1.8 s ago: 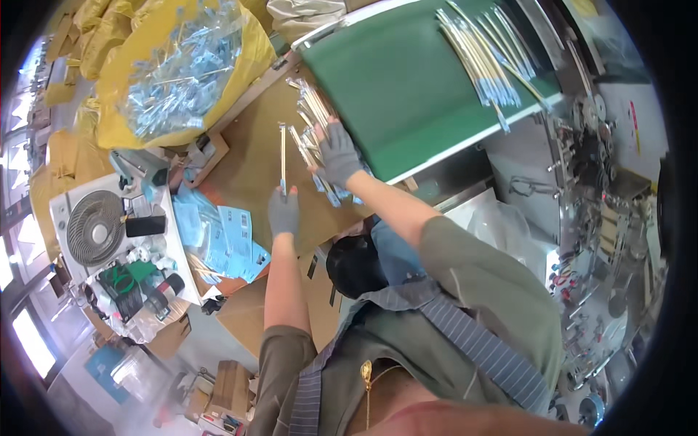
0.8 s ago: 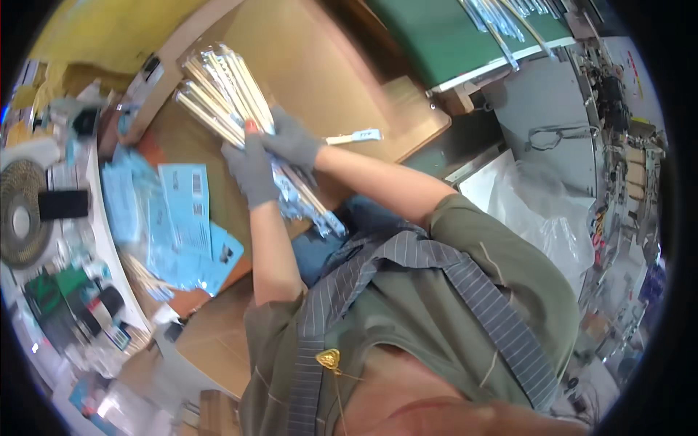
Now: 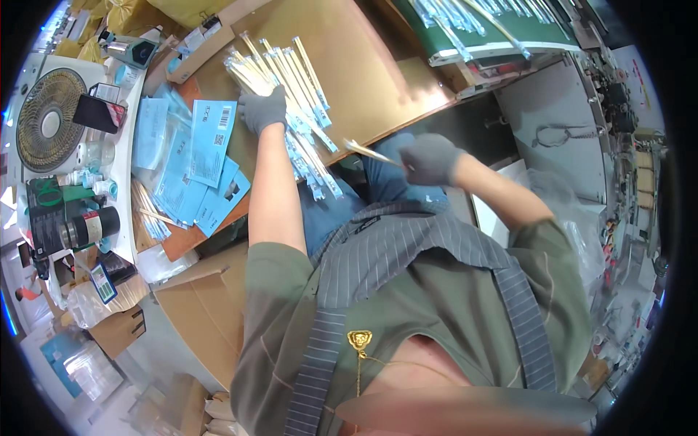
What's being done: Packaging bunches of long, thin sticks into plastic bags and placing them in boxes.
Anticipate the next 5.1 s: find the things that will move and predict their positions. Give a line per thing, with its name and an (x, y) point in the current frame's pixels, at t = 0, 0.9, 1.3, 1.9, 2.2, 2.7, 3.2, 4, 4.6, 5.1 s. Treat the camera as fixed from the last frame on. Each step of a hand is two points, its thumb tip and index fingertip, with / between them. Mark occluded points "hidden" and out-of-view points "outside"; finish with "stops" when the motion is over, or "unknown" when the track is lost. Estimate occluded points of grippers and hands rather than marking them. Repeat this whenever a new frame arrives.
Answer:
bunch of wrapped sticks: (286, 114) (271, 85) (256, 77) (267, 83) (314, 184) (343, 198) (357, 191) (363, 206) (240, 137) (135, 300)
blue and clear packaging bag: (194, 140) (194, 140) (194, 140) (194, 140) (194, 140) (195, 133) (255, 137) (287, 112) (244, 142) (186, 328)
left hand: (283, 88)/(244, 102) (302, 126)/(281, 105) (284, 104)/(254, 74) (312, 115)/(285, 74) (308, 172)/(343, 154) (211, 145)/(210, 150) (271, 130)/(255, 120) (307, 159)/(302, 137) (198, 108)/(196, 104) (227, 271)/(188, 254)
right hand: (409, 170)/(413, 163) (285, 114)/(282, 79) (279, 102)/(261, 43) (274, 120)/(263, 48) (283, 146)/(260, 143) (307, 152)/(283, 101) (315, 137)/(306, 140) (324, 141)/(310, 152) (285, 49)/(280, 38) (185, 358)/(178, 336)

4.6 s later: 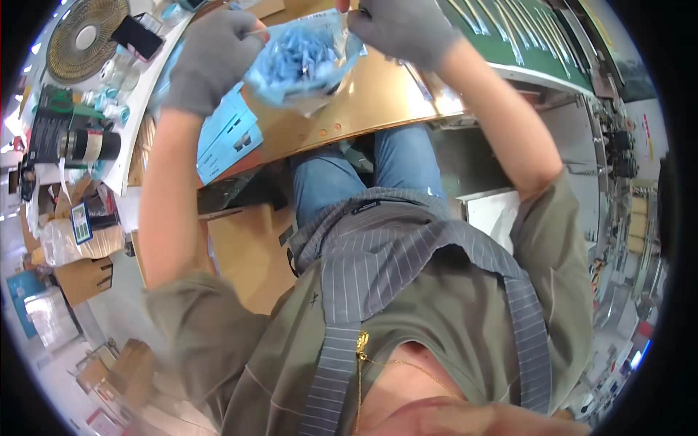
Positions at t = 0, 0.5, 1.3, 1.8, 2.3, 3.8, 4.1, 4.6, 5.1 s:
bunch of wrapped sticks: (303, 60) (165, 126) (166, 299) hidden hidden hidden hidden hidden hidden
blue and clear packaging bag: (304, 65) (193, 209) (163, 290) hidden hidden hidden hidden hidden hidden
bunch of wrapped sticks: (398, 32) (398, 32) (398, 32) (406, 37) (386, 139) (384, 32) (383, 34) (354, 35) (344, 20)
left hand: (266, 35)/(261, 35) (228, 209)/(191, 184) (189, 292)/(189, 283) (164, 264)/(173, 267) (397, 130)/(402, 136) (364, 13)/(367, 22) (369, 16)/(372, 30) (354, 16)/(351, 26) (353, 47)/(344, 20)
right hand: (359, 10)/(356, 2) (164, 255)/(164, 232) (418, 87)/(431, 81) (411, 108)/(408, 115) (424, 122)/(413, 145) (385, 11)/(407, 3) (380, 18)/(406, 23) (353, 13)/(348, 23) (340, 35)/outside

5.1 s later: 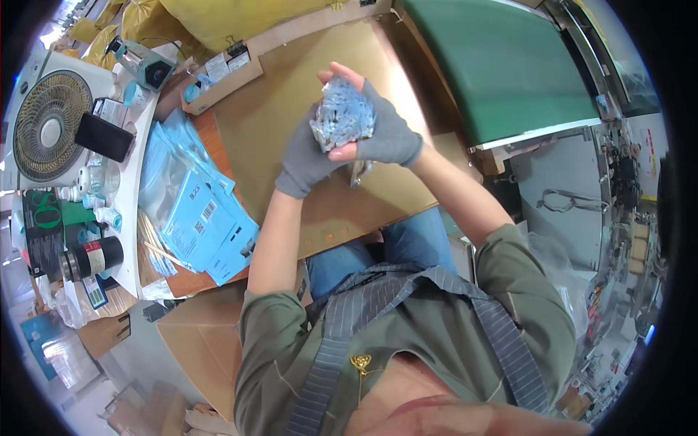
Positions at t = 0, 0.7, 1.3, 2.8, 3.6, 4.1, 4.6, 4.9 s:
bunch of wrapped sticks: (341, 116) (369, 272) (360, 285) (373, 281) (294, 249) (205, 380) (256, 343) (260, 334)
blue and clear packaging bag: (188, 205) (188, 211) (190, 199) (369, 271) (268, 315) (216, 398) (260, 345) (266, 331)
left hand: (355, 150)/(340, 106) (202, 231)/(195, 220) (200, 211)/(196, 213) (367, 300)/(378, 282) (270, 257)/(231, 225) (212, 405)/(211, 390) (269, 320)/(255, 315) (265, 304)/(252, 299)
right hand: (340, 156)/(339, 68) (345, 214)/(340, 222) (329, 234)/(306, 225) (401, 288)/(396, 269) (246, 337)/(233, 328) (235, 376)/(193, 338) (351, 262)/(338, 230) (355, 262)/(352, 230)

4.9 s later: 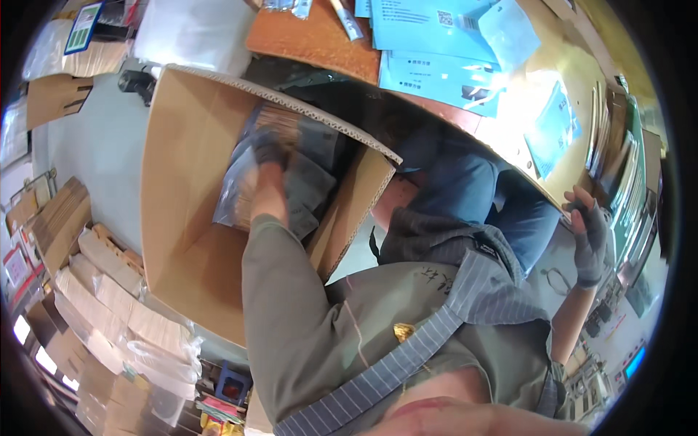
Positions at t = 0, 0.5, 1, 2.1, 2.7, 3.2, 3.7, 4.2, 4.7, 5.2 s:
large empty clear plastic sack: (566, 325) (566, 325) (524, 359) (504, 404) outside outside outside stops
large clear sack full of sticks: hidden hidden (354, 417) (354, 417) (354, 417) (354, 417) (354, 417) (346, 423) (363, 407) (390, 393)
left hand: (290, 155)/(276, 139) (233, 91)/(225, 92) (528, 34)/(516, 21) outside outside outside outside outside (414, 420)/(413, 420) (447, 415)/(444, 415)
right hand: (577, 215)/(577, 190) (537, 210)/(536, 198) (536, 321)/(549, 337) (449, 426)/(456, 413) outside outside outside outside (317, 433)/(321, 434) (328, 424)/(331, 422)

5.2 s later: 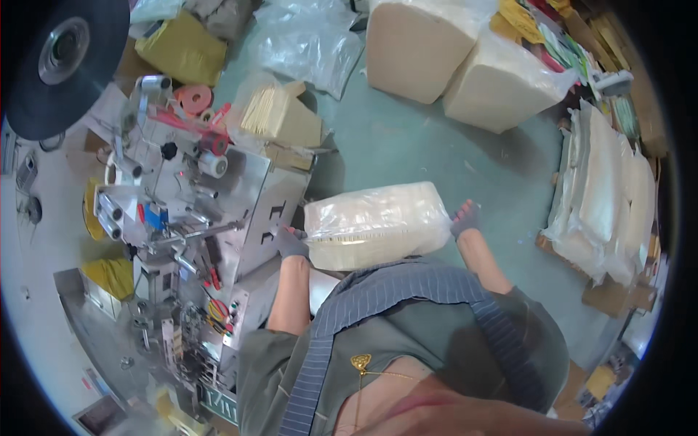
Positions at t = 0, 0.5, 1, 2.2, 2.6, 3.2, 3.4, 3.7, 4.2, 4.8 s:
bunch of wrapped sticks: (306, 427) (306, 427) (306, 427) (306, 427) (301, 429) (311, 419) (309, 419) (319, 430) (315, 435) (331, 420)
large clear sack full of sticks: (376, 226) (358, 218) (364, 220) hidden hidden hidden hidden hidden hidden hidden
left hand: (278, 221)/(285, 224) (263, 236)/(273, 236) (279, 277)/(277, 271) (364, 420)/(365, 416) (317, 430)/(321, 425) (307, 429)/(309, 421) (309, 431)/(309, 422) (310, 435)/(311, 432) (317, 430)/outside (339, 414)/(339, 419)
right hand: (470, 200)/(465, 198) (420, 165)/(424, 145) (361, 143)/(359, 134) (272, 422)/(260, 418) (302, 428)/(287, 429) (307, 427)/(294, 419) (307, 429)/(296, 418) outside/(314, 431) outside (319, 428)/(322, 426)

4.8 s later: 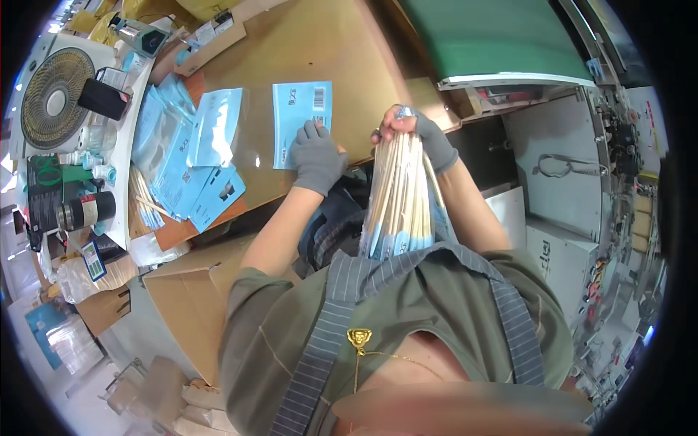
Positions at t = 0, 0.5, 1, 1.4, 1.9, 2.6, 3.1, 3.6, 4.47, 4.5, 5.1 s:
blue and clear packaging bag: (262, 126) (252, 134) (266, 129) (270, 131) (267, 129) (242, 132) (322, 200) (286, 94) (233, 172) (254, 189) (213, 338)
bunch of wrapped sticks: (401, 191) (360, 234) (352, 217) (351, 204) (347, 202) (337, 209) (361, 249) (283, 136) (224, 205) (243, 206) (204, 328)
left hand: (335, 139)/(318, 121) (302, 141)/(298, 160) (309, 132)/(313, 129) (309, 127)/(313, 128) (292, 126)/(304, 124) (292, 149)/(289, 129) (336, 237)/(341, 222) (215, 102)/(202, 112) (214, 160)/(266, 152) (237, 179)/(262, 157) (203, 352)/(205, 336)
right hand: (400, 120)/(389, 125) (323, 164)/(299, 147) (317, 156)/(304, 139) (319, 146)/(312, 143) (308, 153)/(307, 158) (298, 156)/(292, 155) (359, 226)/(359, 226) (325, 40)/(318, 33) (195, 163)/(189, 157) (195, 205)/(191, 199) (191, 285)/(158, 269)

